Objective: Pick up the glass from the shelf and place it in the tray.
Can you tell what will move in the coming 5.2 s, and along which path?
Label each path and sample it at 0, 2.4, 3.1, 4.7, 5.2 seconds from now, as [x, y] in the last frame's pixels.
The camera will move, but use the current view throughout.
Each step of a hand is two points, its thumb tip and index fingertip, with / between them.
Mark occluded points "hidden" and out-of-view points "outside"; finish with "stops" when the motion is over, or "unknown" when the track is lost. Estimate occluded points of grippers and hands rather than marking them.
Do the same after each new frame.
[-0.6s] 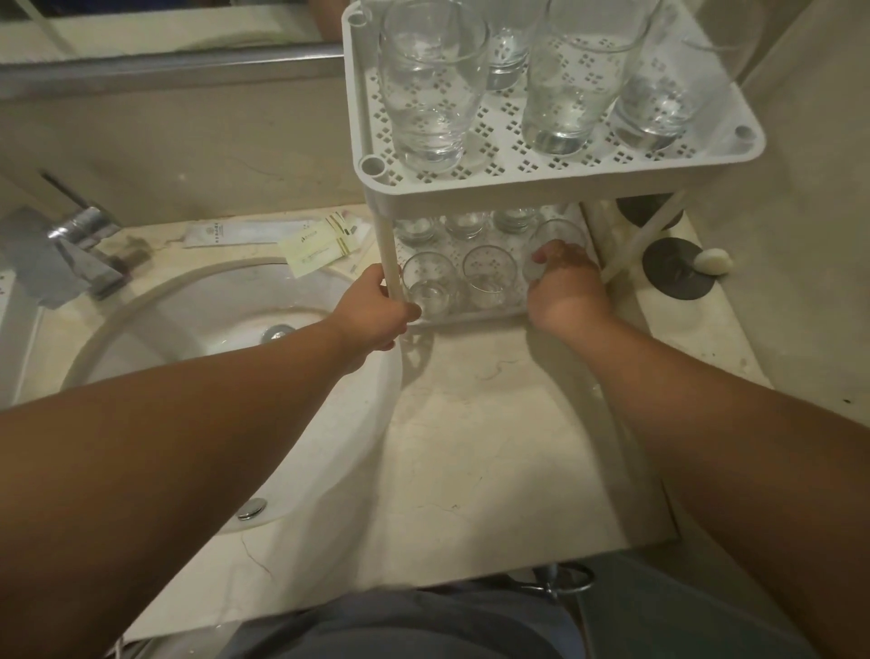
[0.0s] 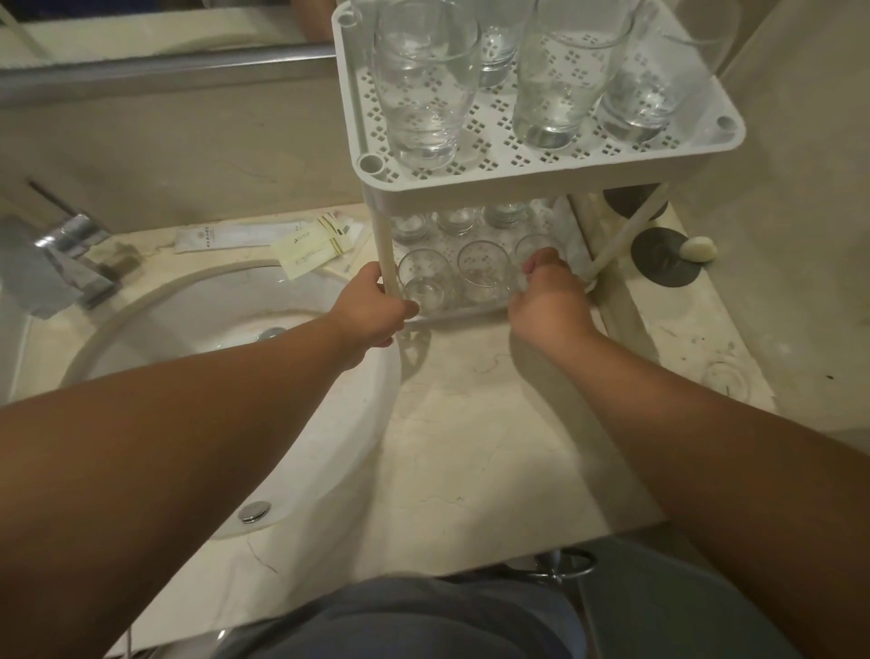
small clear drinking glass: [538, 264] [516, 274] stops
left hand: [415, 307]/[399, 272] [377, 243]/[400, 231] [377, 246]/[410, 234] [400, 251]/[405, 220] unknown
right hand: [523, 296]/[530, 269] [464, 241]/[457, 194] [471, 241]/[457, 202] [465, 235]/[461, 215] unknown

